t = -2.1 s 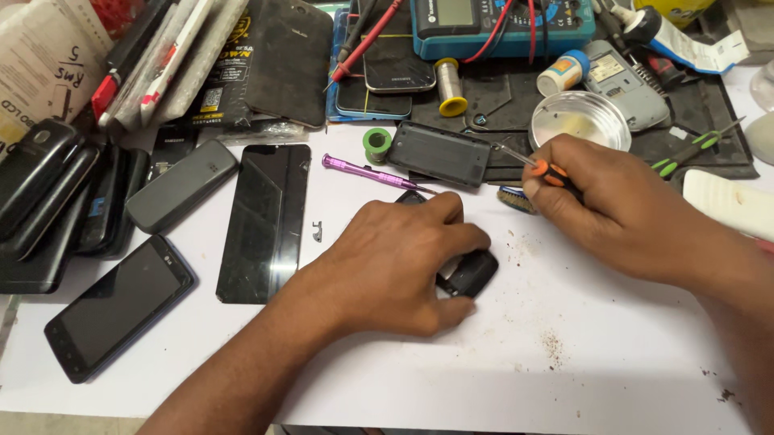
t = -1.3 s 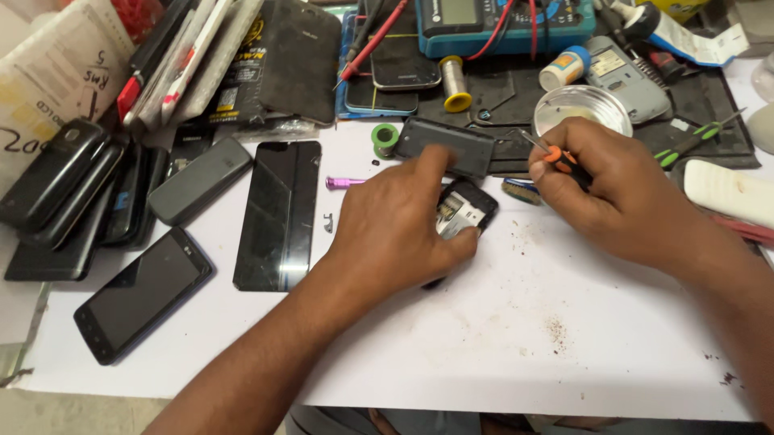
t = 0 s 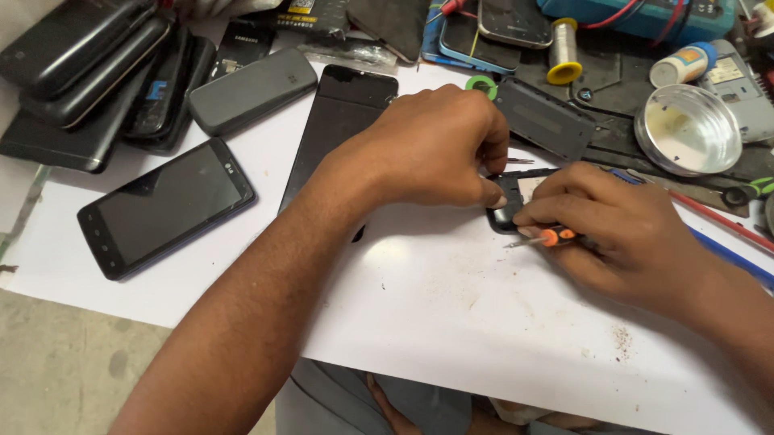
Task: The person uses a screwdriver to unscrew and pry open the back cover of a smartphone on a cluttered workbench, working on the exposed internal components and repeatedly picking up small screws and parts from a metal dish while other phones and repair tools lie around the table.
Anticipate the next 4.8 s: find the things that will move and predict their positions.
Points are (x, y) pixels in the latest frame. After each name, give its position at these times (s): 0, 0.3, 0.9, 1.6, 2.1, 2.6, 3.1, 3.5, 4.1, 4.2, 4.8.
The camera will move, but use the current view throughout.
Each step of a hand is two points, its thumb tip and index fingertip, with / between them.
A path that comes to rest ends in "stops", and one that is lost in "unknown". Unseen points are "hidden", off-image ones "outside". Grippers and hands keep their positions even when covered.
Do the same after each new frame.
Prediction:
black phone with exposed battery bay: (536, 196) (530, 195) (535, 199) (544, 193) (545, 203) (550, 201) (551, 201) (543, 201) (542, 201) (542, 201) (566, 194)
orange and black screwdriver: (562, 236) (558, 239) (588, 234) (544, 261) (589, 222) (682, 42) (686, 132) (627, 165) (615, 171) (614, 174) (616, 182)
left hand: (486, 203)/(479, 175) (483, 203)/(479, 174) (486, 204)/(481, 172) (489, 207)/(488, 174) (499, 238)/(493, 180) (494, 235)/(487, 181) (492, 235)/(482, 184) (490, 235)/(481, 184) (490, 238)/(479, 184) (490, 237)/(482, 183) (552, 247)/(549, 212)
right hand: (546, 246)/(524, 220) (535, 248)/(517, 223) (562, 231)/(533, 204) (537, 263)/(514, 228) (576, 223)/(557, 183) (705, 86)/(693, 96) (649, 145)/(637, 138) (586, 178)/(583, 177) (572, 194)/(579, 181) (564, 201)/(582, 186) (560, 215)/(606, 176)

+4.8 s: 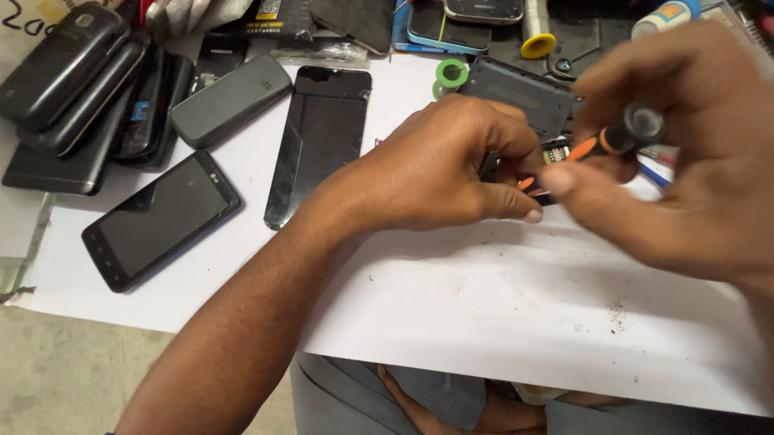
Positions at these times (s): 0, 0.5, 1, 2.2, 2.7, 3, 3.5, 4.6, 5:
black phone with exposed battery bay: (542, 166) (531, 181) (526, 179) (505, 189) (498, 192) (498, 195) stops
orange and black screwdriver: (587, 147) (531, 185) (523, 191) hidden hidden (508, 196) (508, 197) hidden hidden
left hand: (532, 219)/(527, 186) (461, 187)/(477, 154) (461, 195)/(471, 162) (462, 200)/(465, 169) (462, 201)/(452, 176) stops
right hand: (536, 187)/(577, 143) (544, 159)/(610, 155) (555, 196)/(591, 175) (555, 180)/(595, 170) (578, 180)/(612, 179) (568, 183)/(588, 177) (563, 181)/(588, 175) (582, 191)/(600, 188) (582, 188)/(594, 191)

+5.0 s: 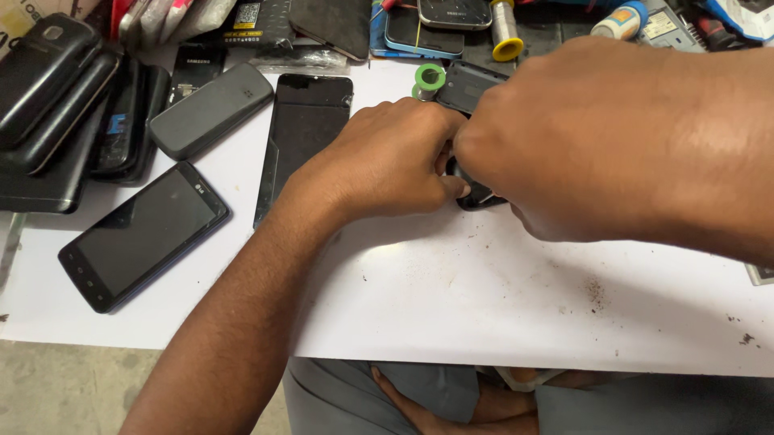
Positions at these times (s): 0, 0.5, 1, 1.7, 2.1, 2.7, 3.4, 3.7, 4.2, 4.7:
black phone with exposed battery bay: (481, 193) (481, 193) (478, 197) (477, 196) (505, 170) (507, 168) (506, 176) (501, 177) (491, 170) (489, 169)
orange and black screwdriver: hidden hidden hidden hidden (576, 105) (731, 19) (658, 72) (663, 78) (606, 185) (606, 188)
left hand: (451, 196)/(443, 172) (448, 196)/(444, 173) (450, 194)/(444, 171) (450, 193)/(442, 171) (464, 196)/(462, 140) (479, 213)/(487, 132) (485, 214)/(488, 138) (478, 213)/(485, 133) (465, 208)/(471, 129) (463, 208)/(471, 134)
right hand: (562, 177)/(573, 179) (560, 178)/(572, 180) (564, 181)/(573, 183) (554, 182)/(578, 177) (598, 108)/(606, 100) (692, 44)/(711, 2) (626, 91)/(641, 79) (643, 85)/(659, 81) (554, 184)/(556, 177) (552, 193)/(551, 187)

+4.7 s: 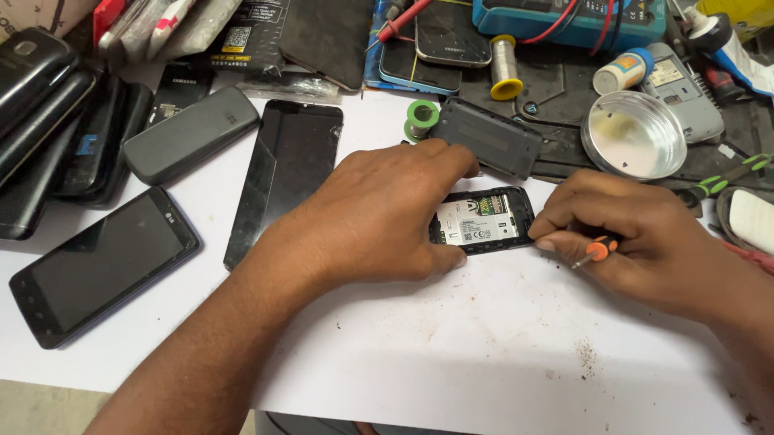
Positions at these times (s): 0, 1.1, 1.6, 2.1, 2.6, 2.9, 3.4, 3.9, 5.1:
black phone with exposed battery bay: (478, 221) (477, 221) (470, 217) (469, 217) (470, 216) (468, 216) (468, 217) (469, 214) (459, 208)
orange and black screwdriver: (601, 249) (603, 256) (606, 254) (583, 257) (593, 246) (584, 253) (592, 250) (589, 248) (560, 271)
left hand: (448, 260)/(460, 182) (443, 258)/(457, 180) (432, 252)/(451, 177) (433, 251)/(449, 175) (438, 250)/(447, 178) (440, 247)/(447, 176) (441, 245)/(445, 178) (438, 246)/(447, 178) (430, 236)/(436, 162)
right hand: (544, 248)/(543, 241) (548, 261)/(541, 248) (558, 268)/(551, 251) (544, 247)/(552, 240) (548, 232)/(562, 228) (533, 245)/(540, 232) (531, 247)/(531, 233) (525, 247)/(525, 229) (513, 266)/(513, 254)

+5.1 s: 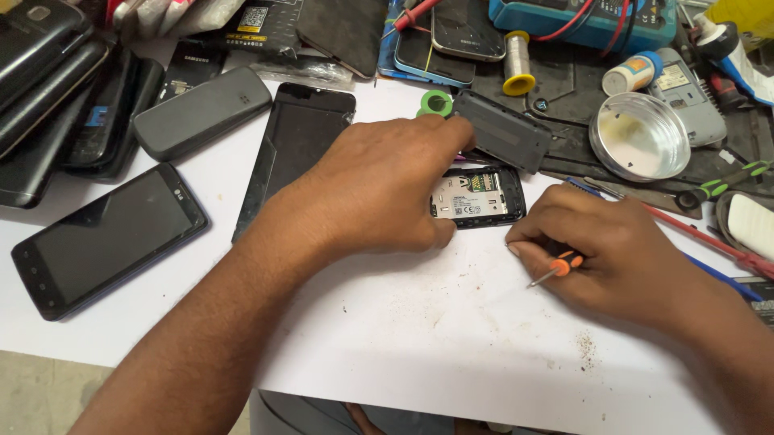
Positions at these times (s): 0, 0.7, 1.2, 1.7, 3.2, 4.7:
orange and black screwdriver: (565, 263) (551, 263) (586, 232) (573, 246) (590, 233) (585, 225)
right hand: (519, 257)/(518, 246) (519, 257)/(529, 246) (537, 224)/(541, 214) (526, 230)/(533, 217) (535, 228)/(541, 217) (535, 224)/(542, 218)

